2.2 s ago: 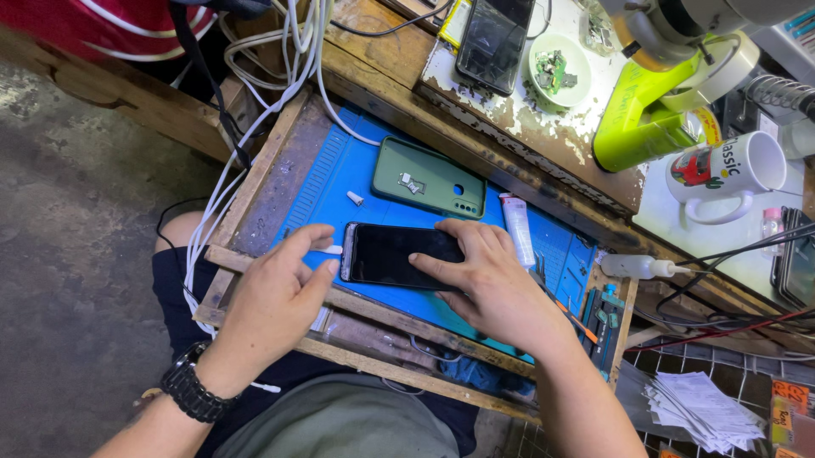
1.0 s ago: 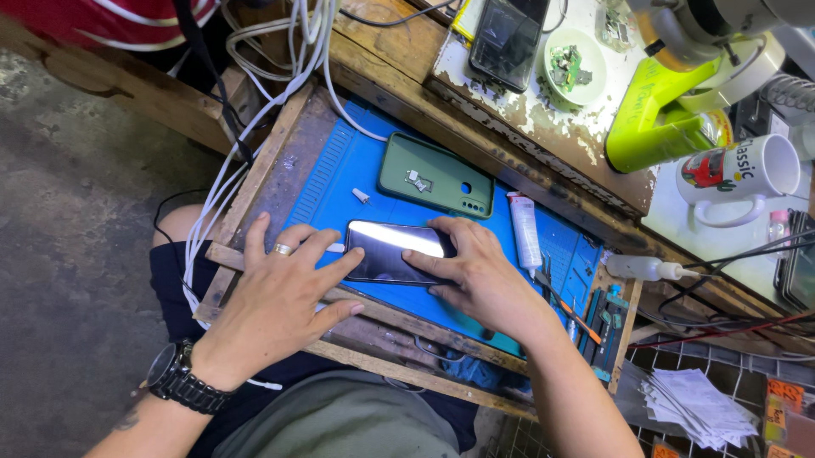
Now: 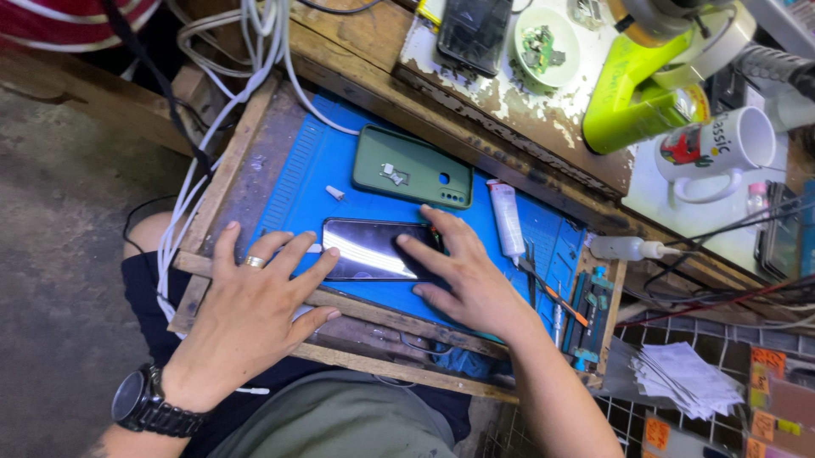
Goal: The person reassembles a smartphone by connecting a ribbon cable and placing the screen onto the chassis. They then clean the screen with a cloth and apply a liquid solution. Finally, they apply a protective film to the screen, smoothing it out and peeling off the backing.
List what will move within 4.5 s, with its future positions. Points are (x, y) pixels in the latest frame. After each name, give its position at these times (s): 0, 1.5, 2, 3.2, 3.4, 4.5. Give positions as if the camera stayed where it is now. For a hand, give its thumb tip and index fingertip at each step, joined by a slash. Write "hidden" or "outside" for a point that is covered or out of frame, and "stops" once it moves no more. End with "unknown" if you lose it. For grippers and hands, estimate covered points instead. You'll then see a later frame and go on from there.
black smartphone: (379, 251) (394, 268) (404, 294) (382, 258) (384, 263) (401, 271)
stained blue cloth: (469, 363) (469, 363) (469, 363) (450, 366) (464, 364) (489, 386)
left hand: (334, 313)/(331, 252) (350, 274)/(327, 240) (364, 318)/(359, 273) (376, 261)/(374, 233) (378, 268)/(371, 223) (380, 284)/(393, 236)
right hand: (421, 287)/(405, 238) (454, 267)/(463, 236) (460, 274)/(455, 260) (456, 356)/(470, 342) (467, 376)/(470, 358) (514, 414)/(520, 400)

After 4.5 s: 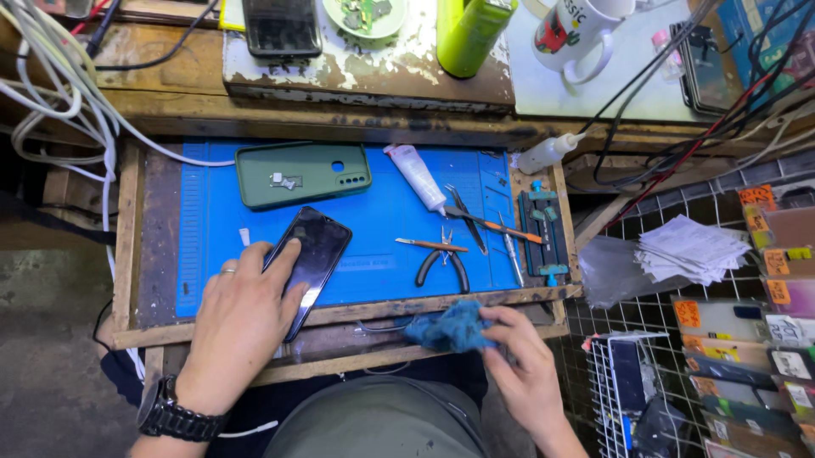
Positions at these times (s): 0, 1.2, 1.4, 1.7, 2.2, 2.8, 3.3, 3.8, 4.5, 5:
stained blue cloth: (451, 328) (439, 332) (439, 334) (441, 336) (420, 328) (427, 323) (421, 347) (488, 369) (511, 354) (519, 327)
small needle-tip squeeze bottle: (546, 153) (546, 153) (546, 153) (546, 153) (546, 153) (546, 153) (546, 153) (546, 153) (546, 153) (547, 169)
left hand: (302, 284)/(293, 237) (316, 265)/(291, 243) (328, 243)/(298, 236) (336, 240)/(303, 232) (410, 329)/(406, 319) (439, 311)/(426, 292) (451, 267)/(428, 248) (504, 322)/(483, 324) (552, 238)/(543, 224) (571, 189)/(565, 155)
right hand: (488, 343)/(486, 328) (467, 338)/(467, 331) (458, 342)/(459, 333) (465, 357)/(451, 338) (438, 329)/(442, 286) (424, 347)/(410, 325) (448, 385)/(403, 318) (500, 384)/(512, 351) (576, 358)/(558, 326) (596, 322)/(569, 291)

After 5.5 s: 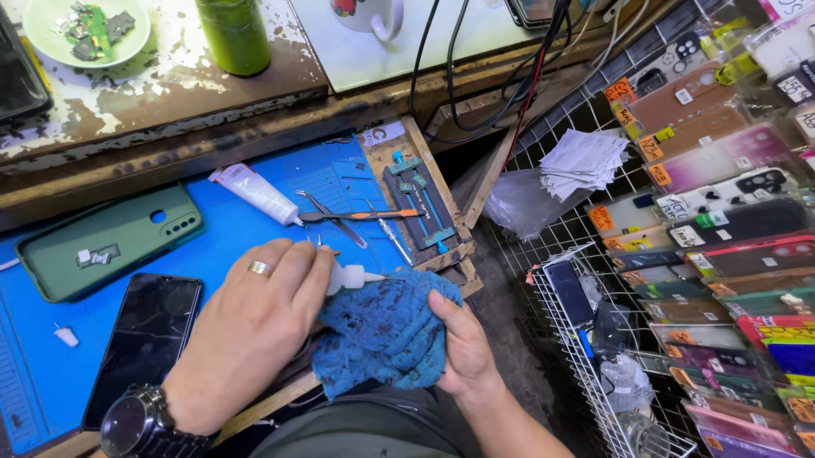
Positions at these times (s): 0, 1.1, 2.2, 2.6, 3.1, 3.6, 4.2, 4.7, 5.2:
black smartphone: (143, 350) (143, 350) (170, 332) (171, 343) (173, 414) (184, 431) stops
stained blue cloth: (382, 333) (378, 340) (325, 370) (284, 362) (271, 350) (232, 379) (217, 388) (240, 372) (239, 359)
small needle-tip squeeze bottle: (339, 277) (329, 290) (229, 243) stops
left hand: (314, 302)/(325, 249) (307, 312)/(312, 266) (160, 319)/(113, 288) (176, 331)/(116, 316) (168, 405)/(157, 360) (174, 422)/(152, 358) (181, 424)/(163, 365) (171, 407)/(171, 353) (159, 404)/(171, 364)
right hand: (435, 291)/(399, 279) (411, 315)/(404, 284) (313, 391)/(306, 357) (255, 403)/(246, 368) (254, 371)/(239, 354) (238, 395)/(207, 380) (242, 392)/(193, 380) (250, 382)/(207, 370) (242, 384)/(214, 365)

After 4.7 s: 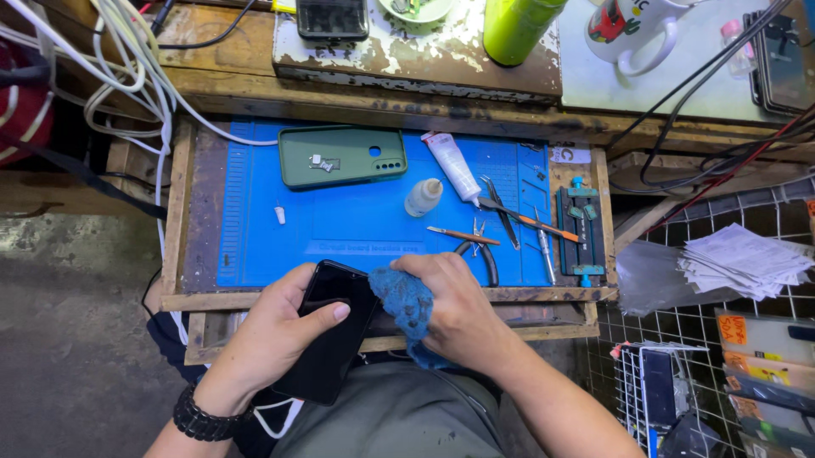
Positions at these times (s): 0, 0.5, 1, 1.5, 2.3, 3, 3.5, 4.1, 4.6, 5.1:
black smartphone: (327, 333) (323, 335) (327, 323) (323, 308) (327, 283) (325, 282) (336, 290) (334, 284) (339, 286) (330, 282)
stained blue cloth: (406, 307) (400, 296) (397, 314) (383, 333) (394, 353) (387, 343) (401, 347) (394, 346) (394, 333) (392, 353)
left hand: (347, 308)/(355, 265) (338, 301)/(349, 273) (338, 286)/(347, 258) (330, 271)/(335, 247) (341, 299)/(325, 251) (341, 302)/(324, 252) (350, 309)/(334, 263) (350, 309)/(332, 267) (353, 311)/(335, 271) (345, 305)/(328, 264)
right hand: (406, 318)/(388, 293) (391, 317)/(385, 291) (392, 332)/(384, 309) (379, 353)/(365, 330) (367, 359)/(369, 336) (374, 354)/(370, 328) (390, 355)/(387, 335) (383, 354)/(378, 331) (384, 345)/(377, 324) (384, 358)/(375, 333)

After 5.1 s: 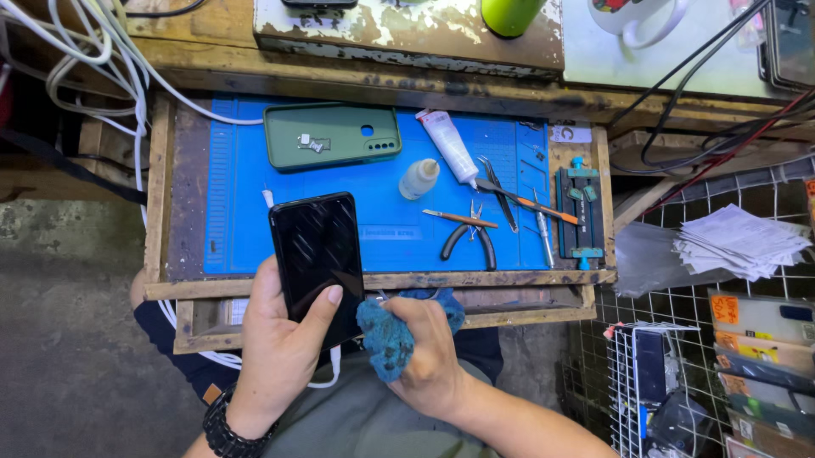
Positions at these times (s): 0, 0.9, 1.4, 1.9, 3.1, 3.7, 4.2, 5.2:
black smartphone: (318, 268) (339, 299) (342, 307) (356, 328) (361, 338) (361, 338) (358, 341) (350, 325)
stained blue cloth: (386, 338) (387, 274) (385, 277) (416, 283) (412, 289) (410, 288) (412, 289) (422, 294)
left hand: (336, 290)/(317, 247) (345, 327)/(331, 270) (347, 336)/(340, 273) (356, 349)/(362, 295) (358, 302)/(355, 299) (359, 299)/(354, 304) (357, 301)/(357, 303) (339, 324)/(335, 311)
right hand: (377, 343)/(368, 319) (383, 285)/(368, 257) (379, 282)/(365, 252) (387, 303)/(384, 289) (382, 314)/(378, 298) (380, 314)/(379, 300) (383, 314)/(377, 300) (388, 307)/(397, 272)

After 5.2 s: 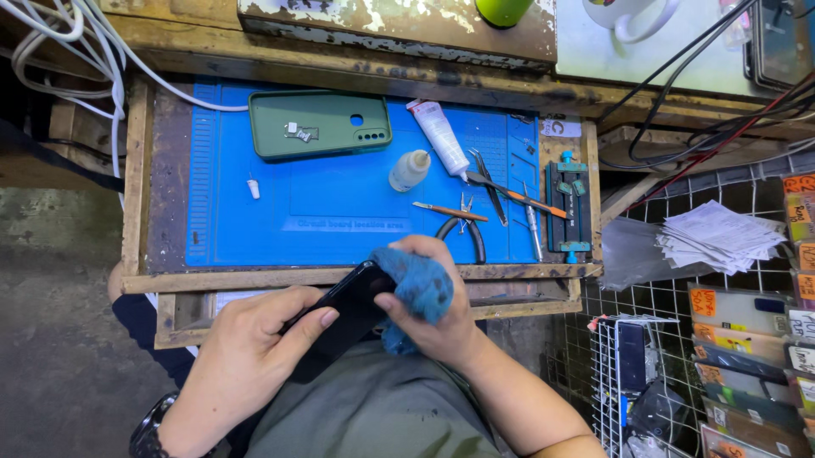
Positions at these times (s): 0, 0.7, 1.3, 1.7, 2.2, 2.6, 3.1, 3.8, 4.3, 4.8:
black smartphone: (341, 318) (330, 323) (342, 342) (338, 335) (333, 335) (264, 311) (255, 320) (221, 315) (263, 321) (256, 319)
stained blue cloth: (415, 288) (381, 299) (406, 305) (442, 292) (384, 296) (370, 295) (353, 335) (265, 290) (304, 292) (290, 275)
left hand: (330, 317)/(326, 303) (325, 329)/(301, 326) (327, 358)/(313, 347) (322, 355)/(303, 346) (325, 324)/(311, 294) (256, 324)/(228, 281) (268, 314)/(247, 282) (253, 319)/(237, 294) (288, 327)/(276, 296) (282, 328)/(273, 296)
right hand: (381, 300)/(391, 265) (363, 326)/(357, 294) (394, 329)/(385, 296) (430, 285)/(433, 260) (363, 325)/(347, 293) (334, 310)/(331, 276) (332, 361)/(329, 329) (246, 318)/(237, 284) (281, 312)/(274, 283) (268, 305)/(260, 266)

